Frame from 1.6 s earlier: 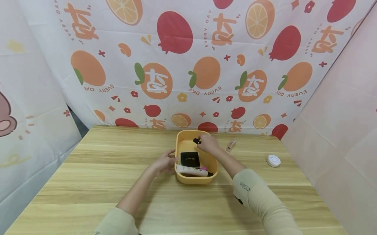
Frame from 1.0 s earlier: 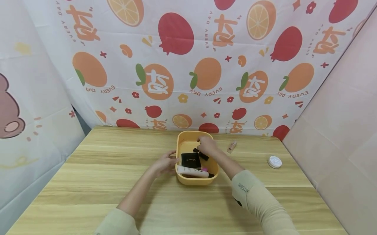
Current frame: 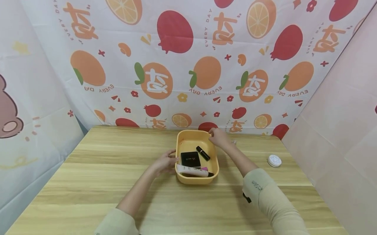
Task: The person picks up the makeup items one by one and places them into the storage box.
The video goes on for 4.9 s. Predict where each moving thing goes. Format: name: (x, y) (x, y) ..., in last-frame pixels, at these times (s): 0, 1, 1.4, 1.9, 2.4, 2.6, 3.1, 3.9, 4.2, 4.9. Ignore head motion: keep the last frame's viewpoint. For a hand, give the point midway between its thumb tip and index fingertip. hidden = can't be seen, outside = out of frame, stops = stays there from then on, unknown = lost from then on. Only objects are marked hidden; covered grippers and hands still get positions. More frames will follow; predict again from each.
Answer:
right hand: (199, 136) (210, 135) (213, 135) (216, 138) (220, 141) (219, 144) (218, 146) (219, 143) (221, 144) (222, 144)

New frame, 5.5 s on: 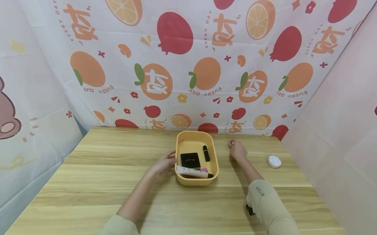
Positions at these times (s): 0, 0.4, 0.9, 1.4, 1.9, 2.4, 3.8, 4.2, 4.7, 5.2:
small beige foundation bottle: (232, 144) (231, 143) (230, 143) (226, 143) (225, 143) (223, 143) (207, 140) (205, 142) (202, 144) (200, 143)
right hand: (223, 146) (222, 143) (219, 143) (215, 143) (213, 143) (212, 143) (197, 140) (194, 143) (191, 144) (189, 143)

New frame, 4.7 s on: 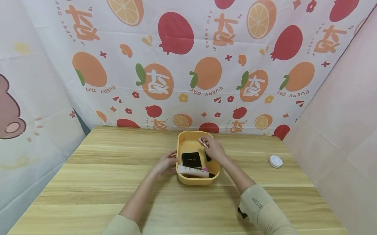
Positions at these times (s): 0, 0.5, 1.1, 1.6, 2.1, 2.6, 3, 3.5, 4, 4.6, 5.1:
small beige foundation bottle: (203, 143) (201, 142) (200, 142) (197, 147) (195, 152) stops
right hand: (193, 143) (191, 143) (189, 143) (190, 143) (192, 142) (193, 142) (198, 142) (206, 143) (211, 143) (223, 148) (236, 153)

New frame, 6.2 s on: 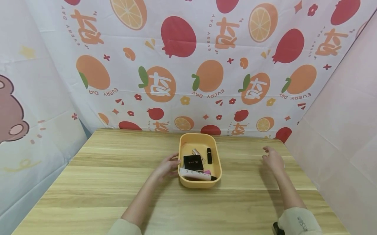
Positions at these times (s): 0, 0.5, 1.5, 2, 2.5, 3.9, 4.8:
round white compact: hidden hidden (277, 163) (276, 163) (276, 163) (263, 159) (256, 158)
right hand: (256, 153) (263, 159) (267, 163) (265, 162) (265, 163) (252, 159) (244, 158)

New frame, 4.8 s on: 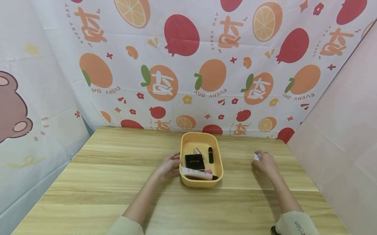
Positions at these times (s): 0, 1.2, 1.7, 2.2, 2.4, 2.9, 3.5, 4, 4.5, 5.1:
round white compact: (258, 157) (251, 156) (248, 155) (246, 154) (246, 154) (245, 153) (241, 152) (238, 153) (237, 154) (232, 155)
right hand: (246, 158) (239, 155) (236, 155) (234, 154) (234, 153) (232, 152) (229, 151) (226, 152) (223, 152) (219, 154)

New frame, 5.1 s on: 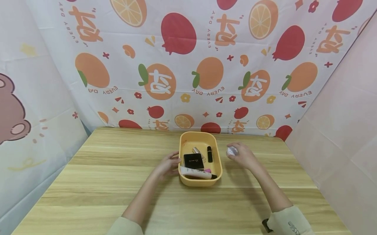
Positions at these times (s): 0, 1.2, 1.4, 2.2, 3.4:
round white compact: (232, 151) (226, 149) (225, 149) (220, 148) (210, 142)
right hand: (218, 151) (212, 150) (211, 150) (207, 148) (196, 143)

